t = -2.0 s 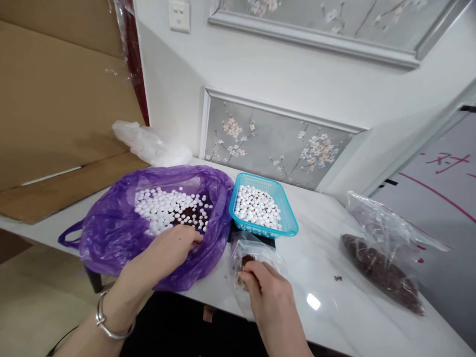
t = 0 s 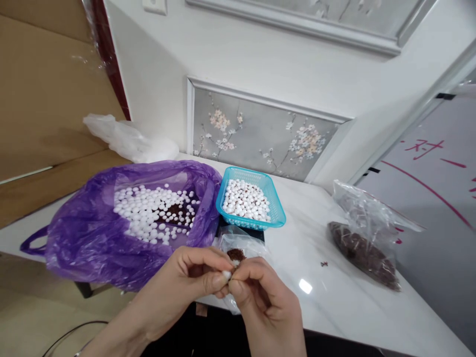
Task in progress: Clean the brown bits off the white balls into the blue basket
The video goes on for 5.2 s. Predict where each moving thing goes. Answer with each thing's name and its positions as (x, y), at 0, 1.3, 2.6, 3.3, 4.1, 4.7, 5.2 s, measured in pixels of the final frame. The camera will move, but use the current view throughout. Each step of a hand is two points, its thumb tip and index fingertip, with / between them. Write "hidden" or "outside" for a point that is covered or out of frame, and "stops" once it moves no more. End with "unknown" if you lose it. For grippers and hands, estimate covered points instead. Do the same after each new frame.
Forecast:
small white ball: (227, 275) (222, 269) (222, 268) (218, 241) hidden hidden hidden
left hand: (224, 279)/(226, 274) (221, 274)/(225, 267) (216, 271)/(219, 262) (212, 241)/(212, 241) (173, 229)/(180, 234) (175, 233)/(184, 238) (146, 217)/(157, 214)
right hand: (227, 279)/(224, 291) (259, 264)/(254, 260) (261, 266)/(258, 262) (254, 268)/(239, 265) (242, 277)/(231, 273) (248, 273)/(236, 274) (235, 270)/(223, 269)

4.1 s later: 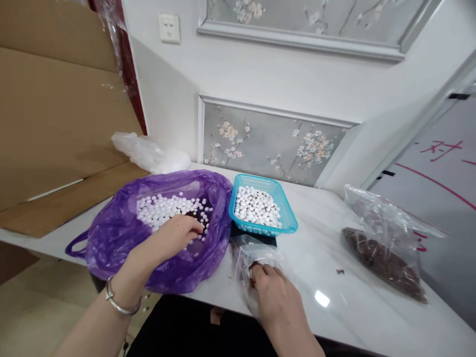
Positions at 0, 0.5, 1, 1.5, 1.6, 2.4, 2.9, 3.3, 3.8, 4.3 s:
small white ball: hidden hidden hidden hidden (187, 230) (245, 277) (247, 276) (247, 279) (247, 281) (229, 242)
left hand: (190, 233)/(197, 238) (192, 237)/(199, 242) (166, 221)/(175, 220) unknown
right hand: (257, 282)/(246, 277) (263, 277)/(251, 278) (250, 274)/(238, 273) (255, 269)/(245, 274) (256, 268)/(246, 273) (259, 287)/(258, 293) (254, 284)/(251, 290) (253, 282)/(249, 294) (252, 279)/(247, 290) (275, 268)/(266, 273)

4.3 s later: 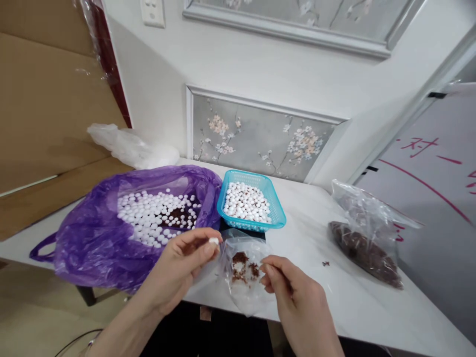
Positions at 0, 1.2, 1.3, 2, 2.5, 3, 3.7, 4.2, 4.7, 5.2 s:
small white ball: hidden hidden hidden (212, 246) (235, 272) (234, 275) (235, 274) (228, 266) (217, 250) hidden
left hand: (211, 246)/(212, 238) (166, 239)/(175, 239) (166, 239)/(174, 241) (203, 242)/(205, 240) (229, 266)/(232, 267) (228, 270)/(230, 270) (231, 273)/(230, 272) (228, 273)/(227, 261) (218, 256)/(215, 248) (234, 204)/(234, 186)
right hand: (261, 266)/(253, 271) (241, 267)/(228, 273) (242, 266)/(231, 275) (238, 274)/(238, 278) (236, 283)/(239, 286) (233, 283)/(236, 288) (229, 278)/(234, 283) (255, 267)/(250, 270) (266, 271)/(256, 272) (253, 269)/(240, 264)

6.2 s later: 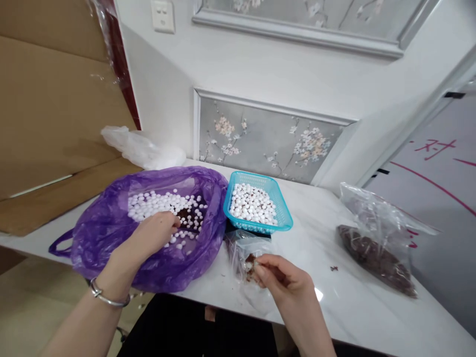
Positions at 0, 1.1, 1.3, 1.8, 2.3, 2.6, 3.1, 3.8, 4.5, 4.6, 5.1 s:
small white ball: hidden (245, 267) (247, 271) (247, 275) (247, 277) (246, 277) (229, 251) (236, 271) (231, 269) (231, 269) (229, 258)
left hand: (169, 227)/(174, 230) (240, 263)/(242, 262) (240, 267)/(241, 265) (240, 273)/(241, 268) (239, 275)/(241, 275) (241, 278)/(244, 279) (227, 257)/(227, 247) (231, 281)/(241, 271) (228, 275)/(234, 273) (228, 273)/(233, 274) (227, 272)/(228, 254)
right hand: (251, 266)/(247, 266) (245, 281)/(248, 281) (245, 281)/(247, 287) (241, 283)/(245, 287) (238, 281)/(246, 285) (239, 278)/(247, 280) (275, 264)/(272, 277) (241, 271)/(231, 275) (242, 269)/(233, 272) (242, 269)/(233, 272) (246, 271)/(234, 267)

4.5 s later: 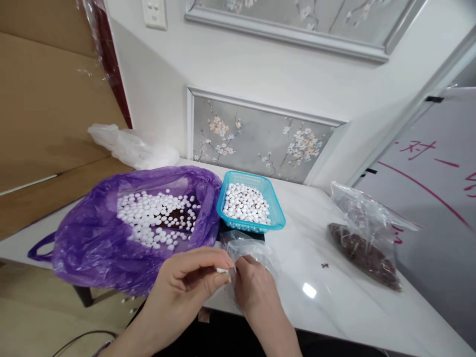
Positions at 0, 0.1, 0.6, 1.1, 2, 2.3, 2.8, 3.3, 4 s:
small white ball: (222, 270) (222, 270) (220, 259) (218, 264) hidden hidden hidden hidden hidden
small white ball: hidden hidden hidden hidden hidden hidden hidden (191, 231) (192, 259)
left hand: (219, 276)/(225, 274) (219, 274)/(224, 275) (218, 273)/(219, 255) (215, 275)/(216, 264) (228, 201)/(231, 186) (178, 209)/(187, 206) (162, 243)/(174, 243) (187, 235)/(188, 234) (190, 265)/(194, 262)
right hand: (235, 269)/(226, 273) (235, 270)/(226, 273) (239, 271)/(227, 268) (241, 275)/(231, 273) (252, 270)/(240, 278) (241, 274)/(230, 277) (248, 267)/(243, 274) (254, 270)/(242, 274) (199, 356)/(193, 348)

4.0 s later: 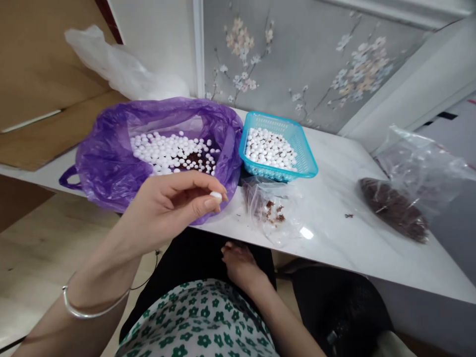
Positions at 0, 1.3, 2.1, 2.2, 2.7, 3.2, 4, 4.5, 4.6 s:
small white ball: (216, 196) (248, 207) (255, 216) (260, 216) (261, 219) (260, 220) (235, 190) hidden hidden
left hand: (215, 201)/(218, 199) (241, 207)/(242, 201) (247, 214)/(249, 207) (255, 215)/(257, 210) (258, 216)/(257, 214) (256, 219)/(255, 218) (237, 196)/(233, 187) (261, 130)/(262, 104) (251, 135)/(257, 114)
right hand: (218, 266)/(212, 261) (280, 276)/(272, 292) (271, 296)/(268, 315) (280, 248)/(279, 262) (267, 224)/(264, 233) (261, 223)/(259, 232) (310, 217)/(302, 218) (260, 207)/(246, 201) (260, 206)/(245, 203)

